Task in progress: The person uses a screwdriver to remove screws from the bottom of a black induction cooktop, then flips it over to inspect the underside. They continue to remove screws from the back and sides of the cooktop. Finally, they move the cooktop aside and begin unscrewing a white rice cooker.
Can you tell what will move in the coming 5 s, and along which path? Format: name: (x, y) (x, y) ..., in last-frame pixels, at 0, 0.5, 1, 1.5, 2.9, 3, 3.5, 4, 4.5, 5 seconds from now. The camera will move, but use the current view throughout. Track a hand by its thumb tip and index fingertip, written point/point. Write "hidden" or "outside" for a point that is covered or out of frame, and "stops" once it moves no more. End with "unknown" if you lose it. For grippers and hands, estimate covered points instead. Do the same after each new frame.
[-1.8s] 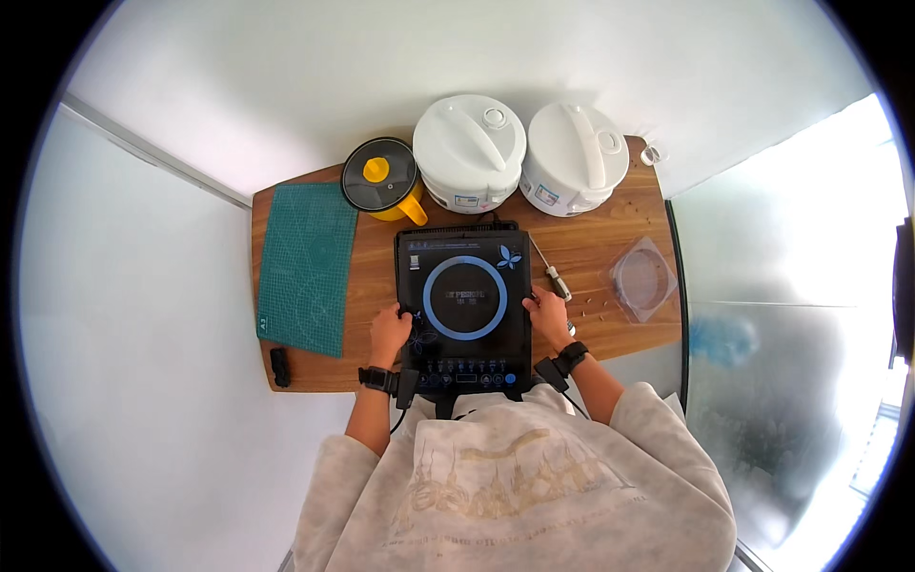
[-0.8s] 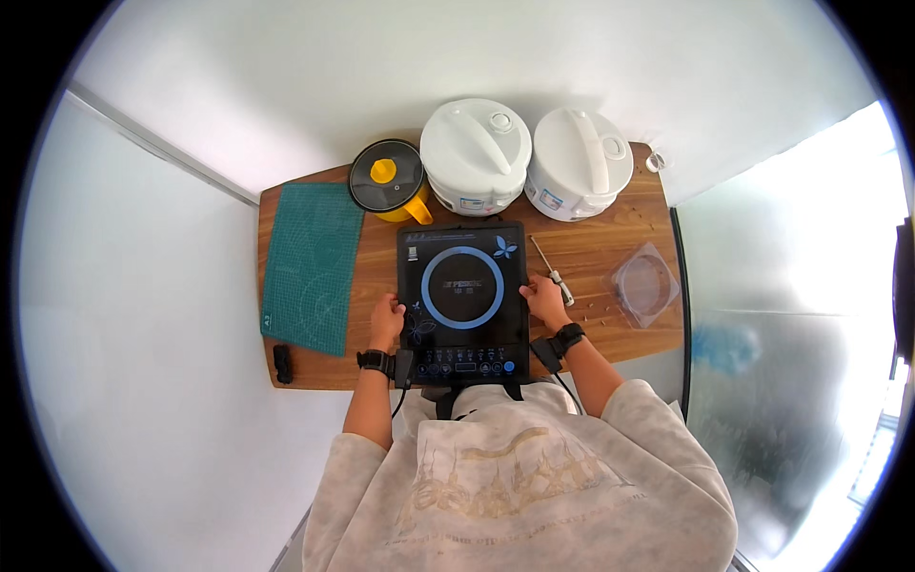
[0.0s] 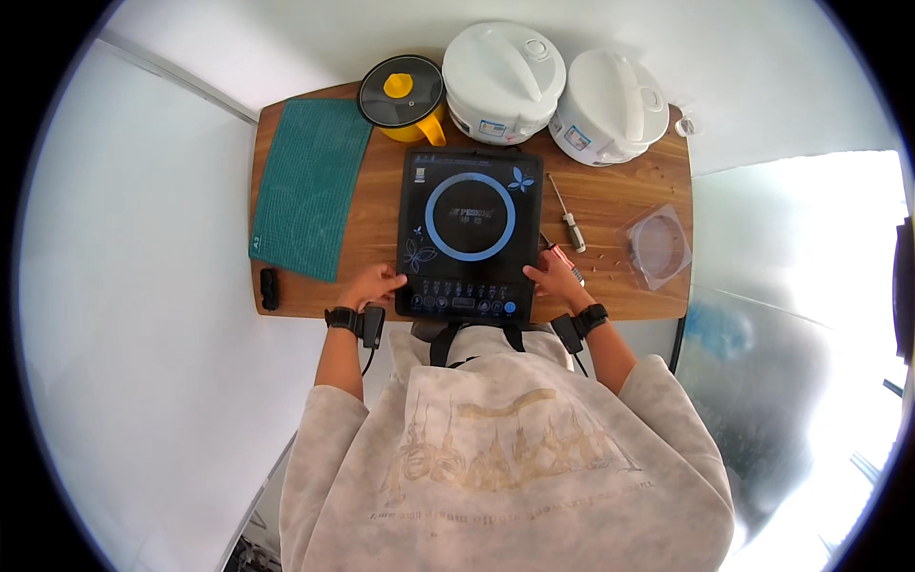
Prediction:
black induction cooktop: (469, 235) (467, 238) (474, 239) (484, 256) (483, 199) (483, 201) (466, 209) (474, 295) (480, 367) (487, 389)
left hand: (404, 277)/(398, 280) (399, 301)/(390, 299) (406, 306)/(397, 303) (417, 315)/(409, 305) (415, 142)/(411, 150) (420, 145)/(415, 157) (423, 173)/(424, 178) (435, 286)/(432, 282) (449, 389)/(440, 382) (451, 405)/(448, 395)
right hand: (524, 267)/(532, 268) (525, 276)/(537, 280) (535, 276)/(546, 279) (545, 287)/(555, 282) (545, 126)/(549, 132) (544, 131)/(547, 141) (509, 160)/(515, 165) (509, 307)/(519, 290) (509, 393)/(505, 382) (512, 418)/(515, 400)

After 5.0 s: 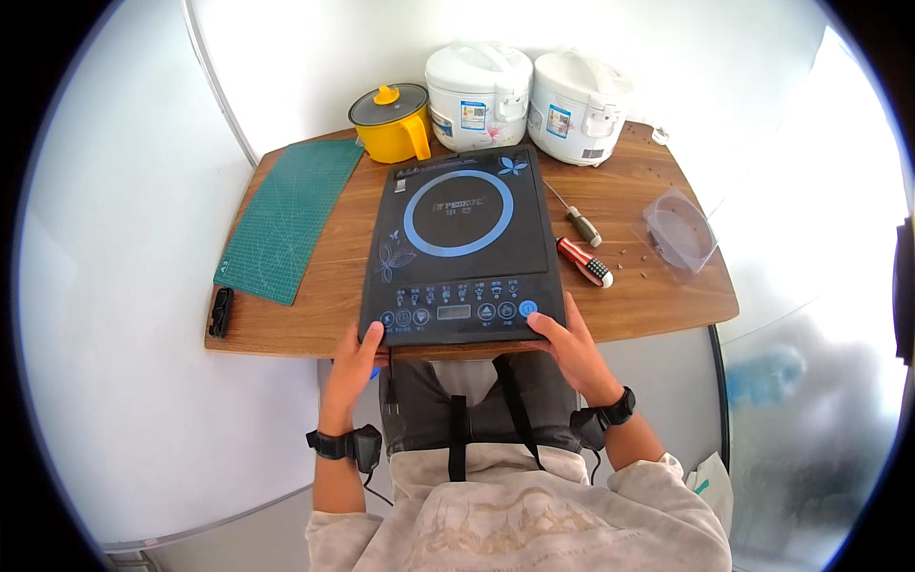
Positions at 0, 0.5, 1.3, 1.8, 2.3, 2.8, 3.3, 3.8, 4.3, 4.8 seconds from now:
black induction cooktop: (459, 240) (472, 246) (356, 323) (376, 308) (421, 288) (444, 267) (461, 262) stops
small metal screw: (642, 275) (642, 275) (642, 275) (642, 275) (642, 275) (642, 275) (642, 275) (642, 275) (642, 275) (627, 287)
left hand: (376, 321)/(379, 324) (415, 391)/(456, 390) (232, 396)/(271, 375) (313, 350)/(318, 344) (370, 320)/(366, 311) (396, 278)/(391, 274) (435, 269)/(417, 270) (466, 297)/(443, 297) (432, 312)/(410, 300) (416, 305)/(411, 290)
right hand: (535, 310)/(535, 291) (498, 364)/(531, 301) (310, 465)/(283, 439) (354, 420)/(324, 402) (477, 373)/(454, 354) (500, 347)/(477, 326) (545, 336)/(524, 312) (590, 372)/(587, 355) (665, 311)/(667, 299) (630, 286)/(633, 285)

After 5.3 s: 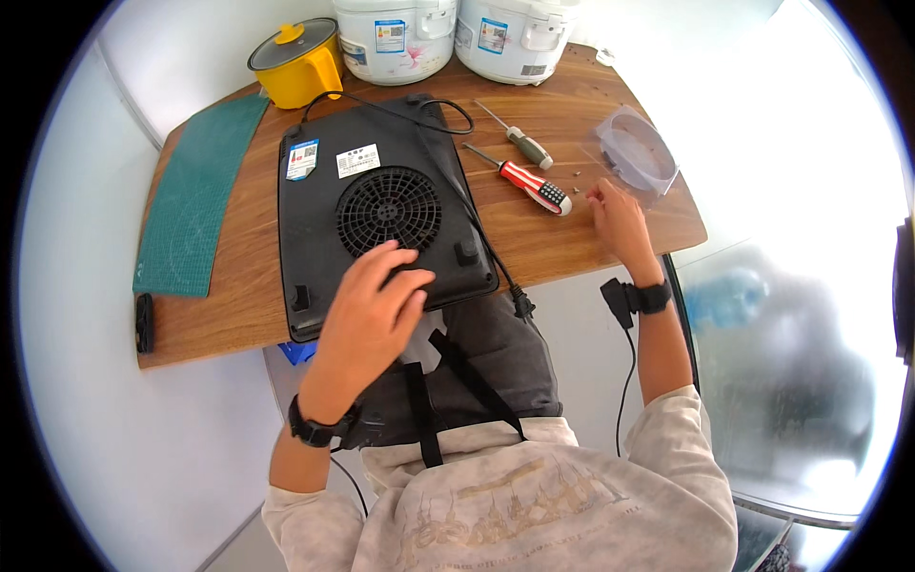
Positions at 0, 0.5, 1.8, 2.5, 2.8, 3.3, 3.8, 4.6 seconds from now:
stars-and-stripes screwdriver: (525, 180) (525, 180) (525, 180) (525, 180) (525, 180) (525, 180) (525, 180) (622, 202)
small metal screw: (556, 231) (498, 275) (492, 279) (497, 272) (497, 271) (498, 268) (489, 277) (489, 277)
left hand: (413, 293)/(421, 277) (474, 277)/(481, 226) (488, 268)/(496, 221) (483, 274)/(488, 226) unknown
right hand: (590, 201)/(592, 196) (513, 267)/(514, 261) (520, 274)/(519, 267) (519, 270)/(515, 261) (518, 273)/(511, 266) (514, 272)/(514, 258) (544, 237)/(548, 219) (623, 190)/(616, 179)

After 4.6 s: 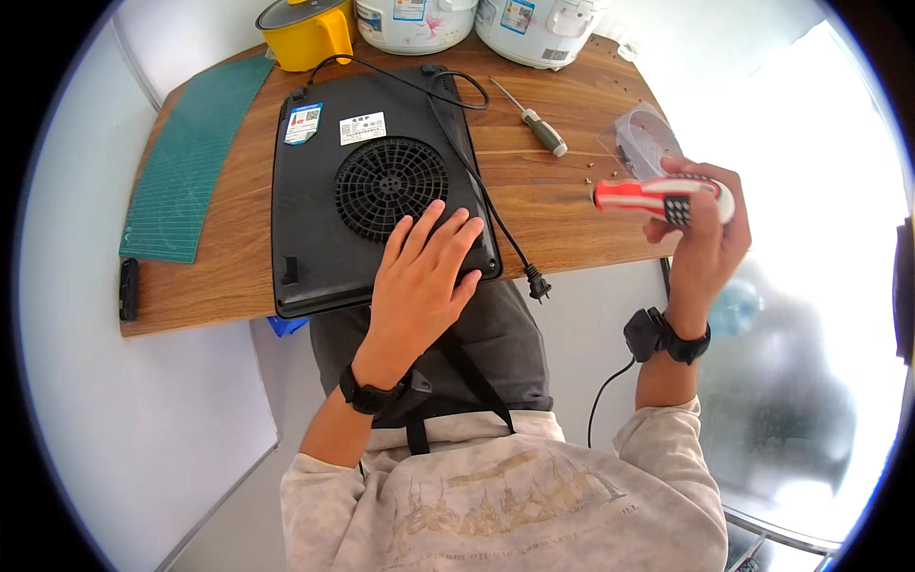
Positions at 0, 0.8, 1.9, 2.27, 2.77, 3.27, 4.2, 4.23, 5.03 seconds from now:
stars-and-stripes screwdriver: (638, 197) (553, 228) (549, 219) (545, 218) (534, 223) (518, 222) (535, 249) (537, 248) (662, 359)
left hand: (469, 272)/(476, 221) (458, 272)/(463, 224) (481, 265)/(473, 222) (474, 259)/(465, 217) (475, 258)/(466, 216) (471, 258)/(464, 213) (481, 281)/(468, 232) (483, 285)/(470, 235) (594, 396)/(602, 354)
right hand: (692, 182)/(681, 169) (560, 204)/(571, 193) (548, 208)/(568, 162) (548, 214)/(565, 165) (538, 220)/(538, 159) (505, 222)/(503, 149) (535, 261)/(532, 187) (546, 265)/(541, 191) (748, 501)/(807, 444)

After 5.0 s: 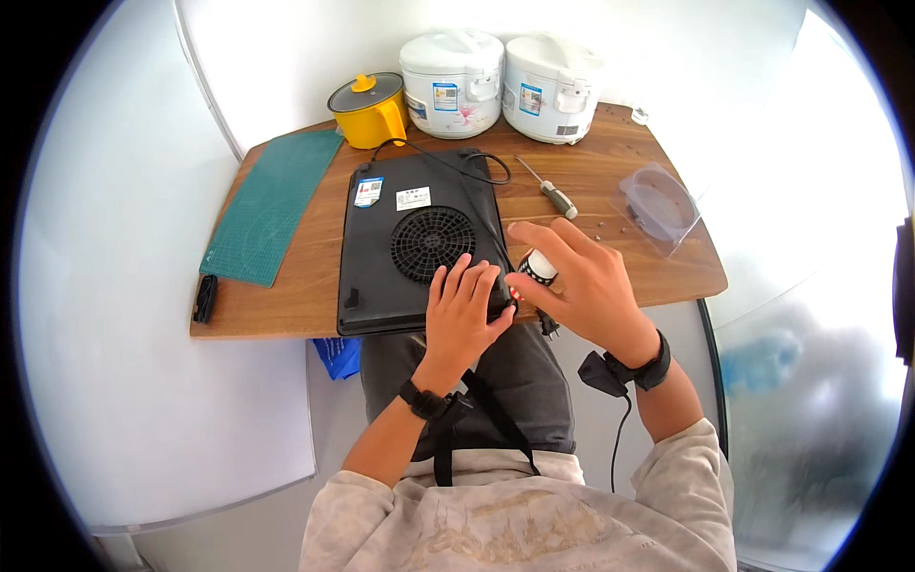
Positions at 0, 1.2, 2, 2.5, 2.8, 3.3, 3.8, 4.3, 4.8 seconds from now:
stars-and-stripes screwdriver: (530, 275) (470, 184) (481, 192) (489, 190) (497, 180) (515, 162) (584, 158) (646, 157) (664, 155)
left hand: (507, 306)/(494, 268) (477, 234)/(469, 206) (488, 243)/(475, 210) unknown
right hand: (518, 279)/(520, 238) (474, 194)/(466, 167) (486, 203)/(477, 173) (485, 196)/(483, 171) (491, 189)/(490, 163) (514, 173)/(507, 139) (583, 171)/(579, 138) (644, 165)/(642, 140) (658, 158)/(660, 139)

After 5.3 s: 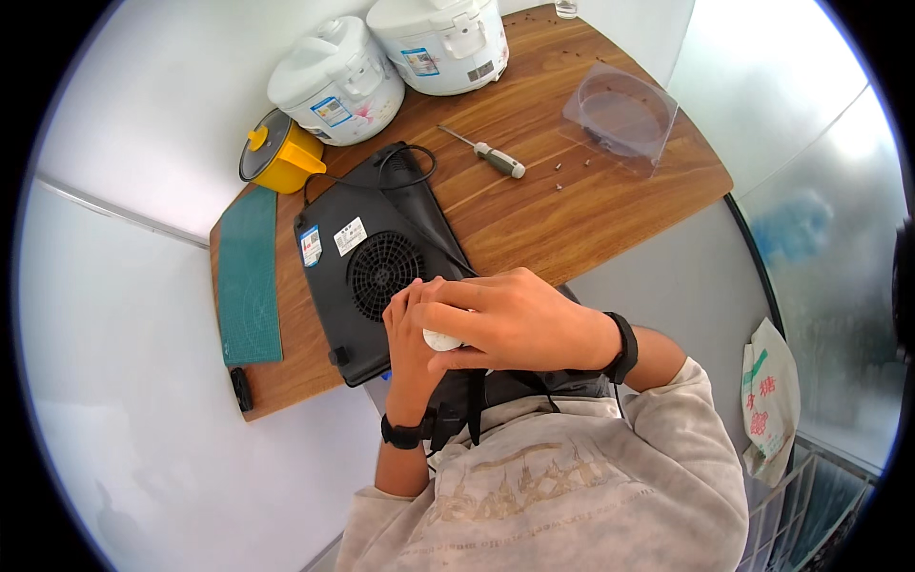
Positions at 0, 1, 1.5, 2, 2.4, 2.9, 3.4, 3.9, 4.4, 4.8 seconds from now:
stars-and-stripes screwdriver: (445, 335) (447, 309) (460, 290) (490, 286) (530, 272) (570, 266) (563, 271) (576, 257) (589, 241) (626, 233)
left hand: (467, 324)/(444, 286) (467, 321)/(447, 291) (465, 323)/(443, 288) (479, 321)/(451, 290) (476, 323)/(451, 292) (478, 319)/(454, 288) (481, 324)/(466, 296) (474, 323)/(471, 305) (462, 324)/(463, 305) (484, 309)/(487, 294)
right hand: (438, 358)/(429, 318) (429, 327)/(433, 284) (438, 308)/(457, 270) (461, 300)/(482, 267) (522, 240)/(546, 232) (595, 226)/(592, 236) (586, 232)/(586, 241) (606, 228)/(607, 236) (620, 247)/(626, 243) (632, 261)/(621, 227)

